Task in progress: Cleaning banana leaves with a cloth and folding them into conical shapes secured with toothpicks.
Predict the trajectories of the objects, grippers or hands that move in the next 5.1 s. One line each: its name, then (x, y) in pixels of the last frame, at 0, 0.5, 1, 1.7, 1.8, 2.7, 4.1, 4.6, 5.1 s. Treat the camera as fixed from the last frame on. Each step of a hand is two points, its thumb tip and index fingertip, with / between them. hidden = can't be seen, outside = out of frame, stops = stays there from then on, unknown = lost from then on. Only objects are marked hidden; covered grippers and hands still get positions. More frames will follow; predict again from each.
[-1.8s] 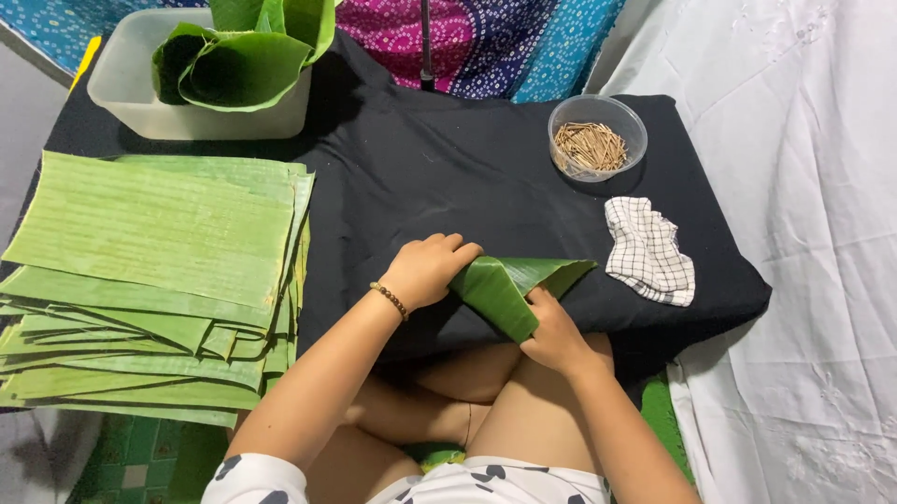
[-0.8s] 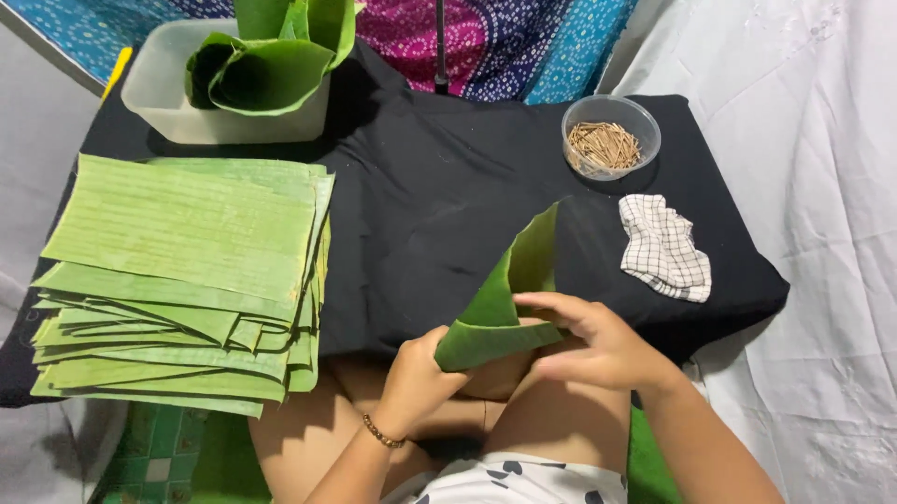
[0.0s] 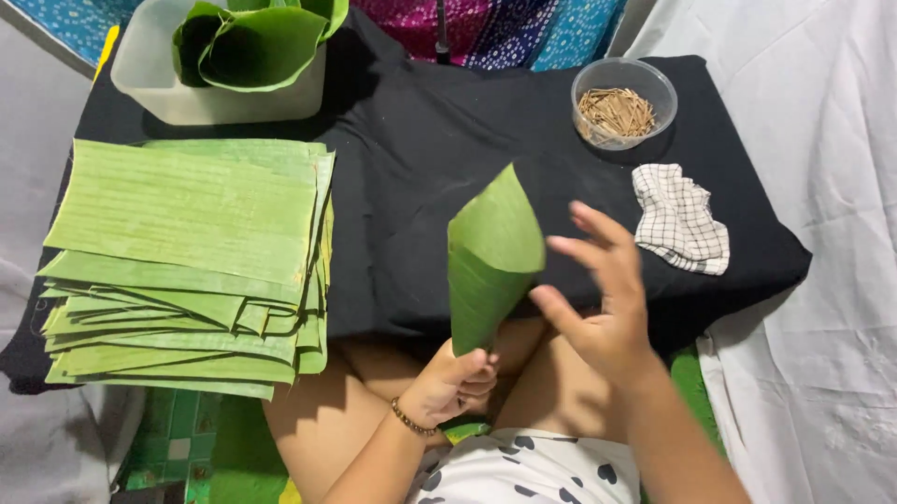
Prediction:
banana leaf rolled into a cone: (491, 262) (488, 279) (496, 274) (514, 296) (510, 306) (531, 310) (526, 239) (519, 229) (513, 221)
left hand: (479, 357)/(486, 362) (448, 324)/(476, 377) (465, 324)/(509, 334) (478, 343)/(445, 293) (476, 354)/(447, 293) (470, 344)/(484, 392) (487, 288)/(517, 326) (502, 313)/(513, 311) (502, 310)/(507, 296)
right hand: (537, 295)/(553, 244) (483, 356)/(481, 309) (489, 332)/(497, 292) (566, 293)/(551, 275) (567, 271)/(547, 295) (557, 312)/(529, 318) (503, 322)/(513, 283) (505, 312)/(509, 270) (518, 305)/(513, 264)

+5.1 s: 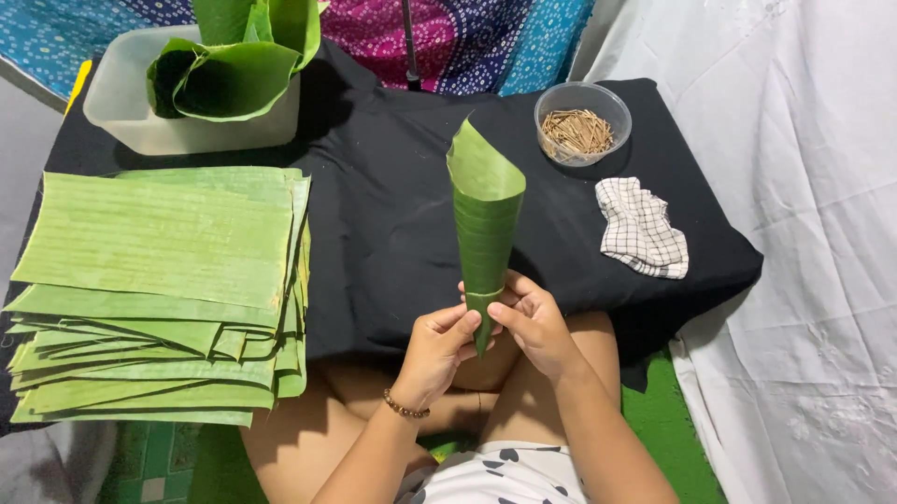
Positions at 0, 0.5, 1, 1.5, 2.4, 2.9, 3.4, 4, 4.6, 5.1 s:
banana leaf rolled into a cone: (485, 228) (484, 215) (502, 245) (501, 265) (519, 280) (550, 304) (534, 167) (501, 81) stops
left hand: (479, 314)/(483, 300) (479, 301)/(484, 290) (456, 327)/(457, 298) (441, 329)/(445, 301) (474, 352)/(482, 327) (477, 367)/(490, 345) (512, 251)/(512, 231) (512, 141)/(508, 136) stops
right hand: (493, 308)/(487, 268) (488, 315)/(491, 257) (546, 285)/(558, 229) (537, 309)/(541, 292) (548, 277)/(555, 248) (595, 256)/(600, 242) (549, 253)/(558, 223) (572, 145)/(568, 142) (565, 145)/(564, 151) (560, 141)/(557, 148)

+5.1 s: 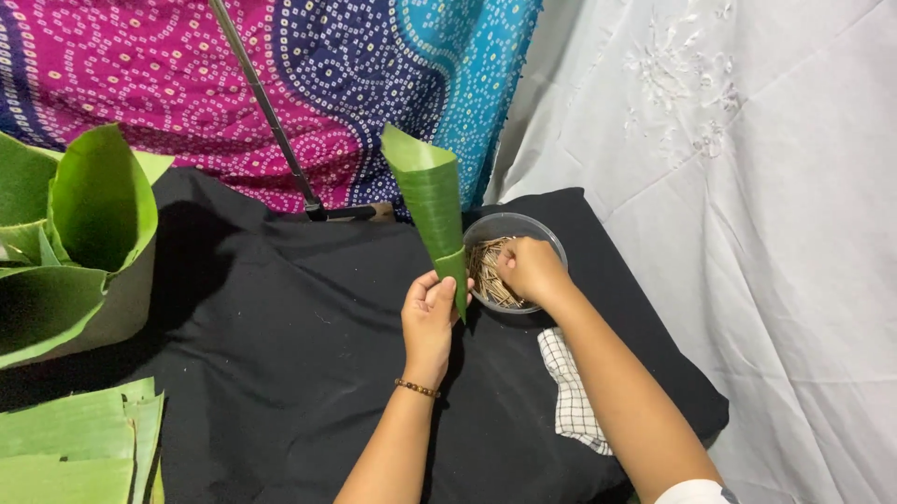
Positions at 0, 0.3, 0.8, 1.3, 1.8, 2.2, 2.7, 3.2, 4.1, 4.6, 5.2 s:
banana leaf rolled into a cone: (433, 210) (423, 203) (295, 244) (313, 242) (317, 243) (317, 245) (325, 245) (328, 246) (358, 258) (341, 280) (409, 259)
left hand: (450, 281)/(447, 272) (439, 275)/(436, 264) (333, 331)/(329, 310) (349, 332)/(342, 316) (351, 333)/(342, 318) (349, 334)/(342, 319) (352, 335)/(347, 317) (352, 336)/(350, 325) (331, 331)/(356, 318) (337, 335)/(324, 299) (371, 365)/(360, 305)
right hand: (507, 265)/(505, 270) (483, 270)/(480, 242) (380, 313)/(387, 305) (368, 330)/(374, 327) (368, 330)/(374, 325) (367, 329)/(369, 324) (377, 319)/(376, 314) (364, 329)/(364, 324) (373, 323)/(375, 320) (364, 332)/(366, 327) (387, 324)/(394, 290)

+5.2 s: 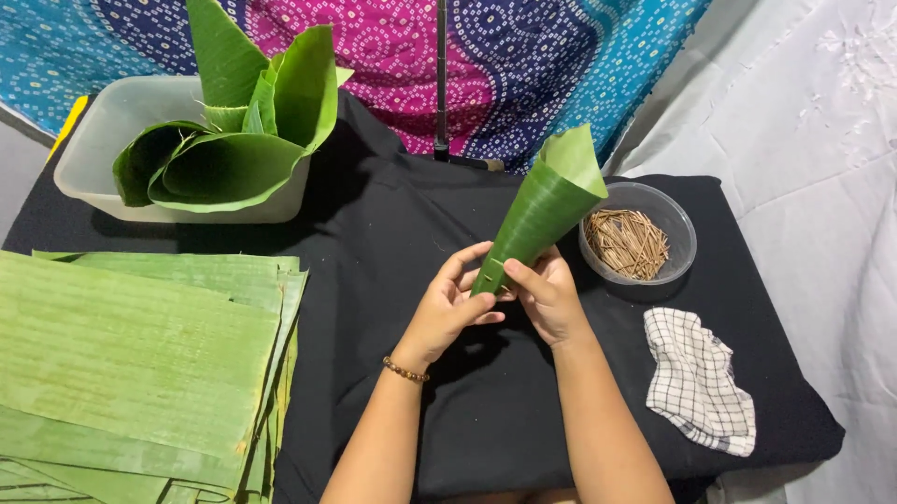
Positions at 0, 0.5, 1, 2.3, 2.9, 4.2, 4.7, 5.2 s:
banana leaf rolled into a cone: (542, 207) (527, 209) (533, 319) (353, 495) (200, 214) (219, 88) stops
flat banana leaf sheet: hidden hidden (48, 491) (48, 491) (48, 491) (48, 491) (48, 491) (76, 445)
left hand: (493, 297)/(486, 243) (513, 308)/(503, 272) (470, 345)/(463, 307) (311, 487)/(298, 472) (115, 243)/(10, 188) (214, 136)/(221, 102) (19, 482)/(22, 472) (35, 385)/outside
right hand: (508, 266)/(516, 238) (492, 283)/(504, 242) (474, 401)/(508, 322) outside/(337, 466) (185, 200)/(169, 152) (344, 138)/(325, 116) (301, 367)/(294, 355) (251, 419)/(244, 376)

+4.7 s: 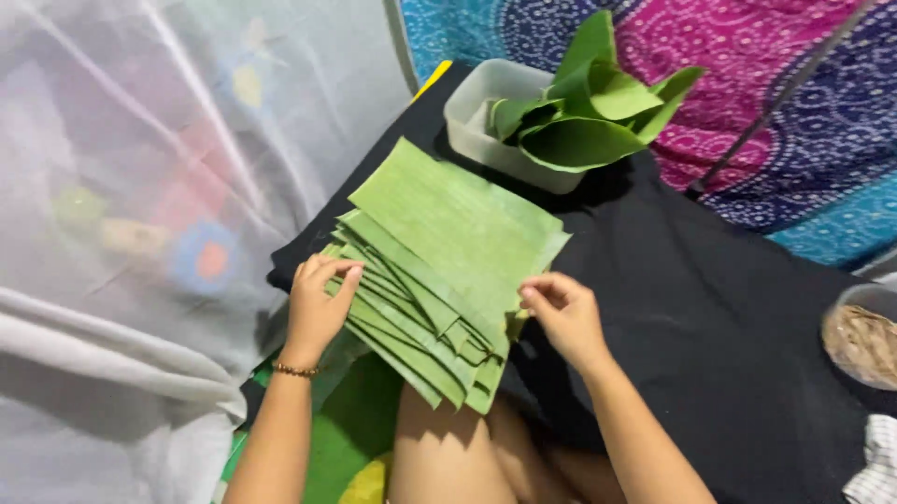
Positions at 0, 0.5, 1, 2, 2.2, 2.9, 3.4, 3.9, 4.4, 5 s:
flat banana leaf sheet: (418, 277) (410, 264) (428, 265) (425, 329) (427, 333) (647, 415) (730, 410) (707, 403) (764, 427) (740, 408)
white checkered cloth: (877, 462) (877, 462) (877, 462) (877, 462) (877, 462) (877, 462) outside (847, 392) (617, 353) (658, 379)
left hand: (360, 272)/(362, 267) (374, 225)/(347, 211) (375, 223)/(356, 213) (347, 328)/(328, 309) (337, 332)/(335, 318) (515, 367)/(528, 353) (600, 389)/(602, 360) (604, 408)/(596, 400) (598, 406)/(605, 372) (601, 392)/(612, 368)
right hand: (527, 295)/(525, 285) (480, 312)/(487, 281) (514, 287)/(507, 272) (511, 346)/(560, 294) (510, 354)/(554, 304) (745, 437)/(814, 424) (843, 471)/(882, 464) (858, 425)/(862, 426) (604, 366)/(614, 337) (671, 390)/(662, 372)

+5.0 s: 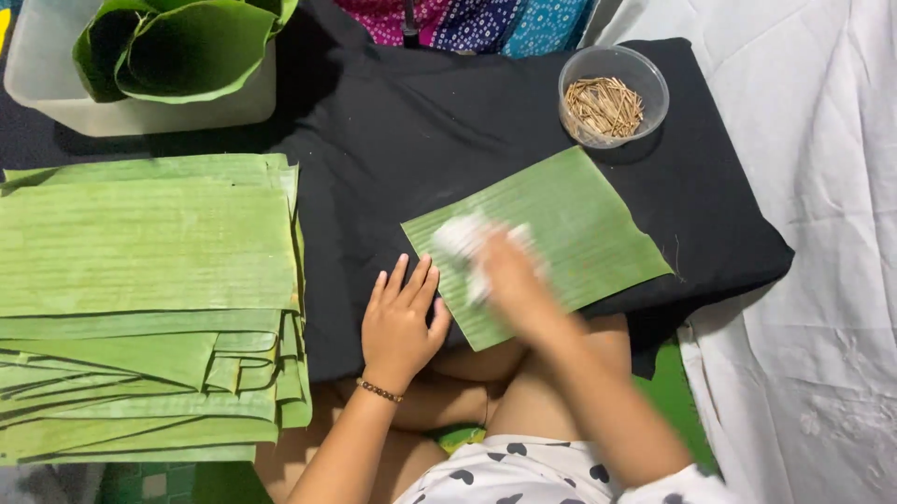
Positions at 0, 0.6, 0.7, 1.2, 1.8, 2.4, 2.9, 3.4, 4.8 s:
flat banana leaf sheet: (535, 245) (521, 245) (535, 244) (519, 249) (540, 251) (526, 256) (538, 245) (531, 243) (519, 292)
white checkered cloth: (479, 249) (607, 226) (539, 248) (625, 241) (452, 212) (612, 201) (648, 218) (689, 187) (533, 269)
left hand: (437, 299)/(434, 270) (449, 292)/(437, 265) (452, 290)/(437, 265) (457, 303)/(433, 273) (459, 307)/(440, 288) (494, 358)/(474, 295) (479, 326)/(491, 307) (417, 248)/(402, 216) (432, 319)/(416, 292)
right hand: (491, 255)/(480, 240) (610, 230)/(606, 220) (540, 256)/(533, 251) (627, 250)/(623, 232) (439, 213)/(433, 204) (616, 222)/(614, 206) (655, 234)/(650, 226) (692, 199)/(699, 179) (519, 280)/(520, 269)

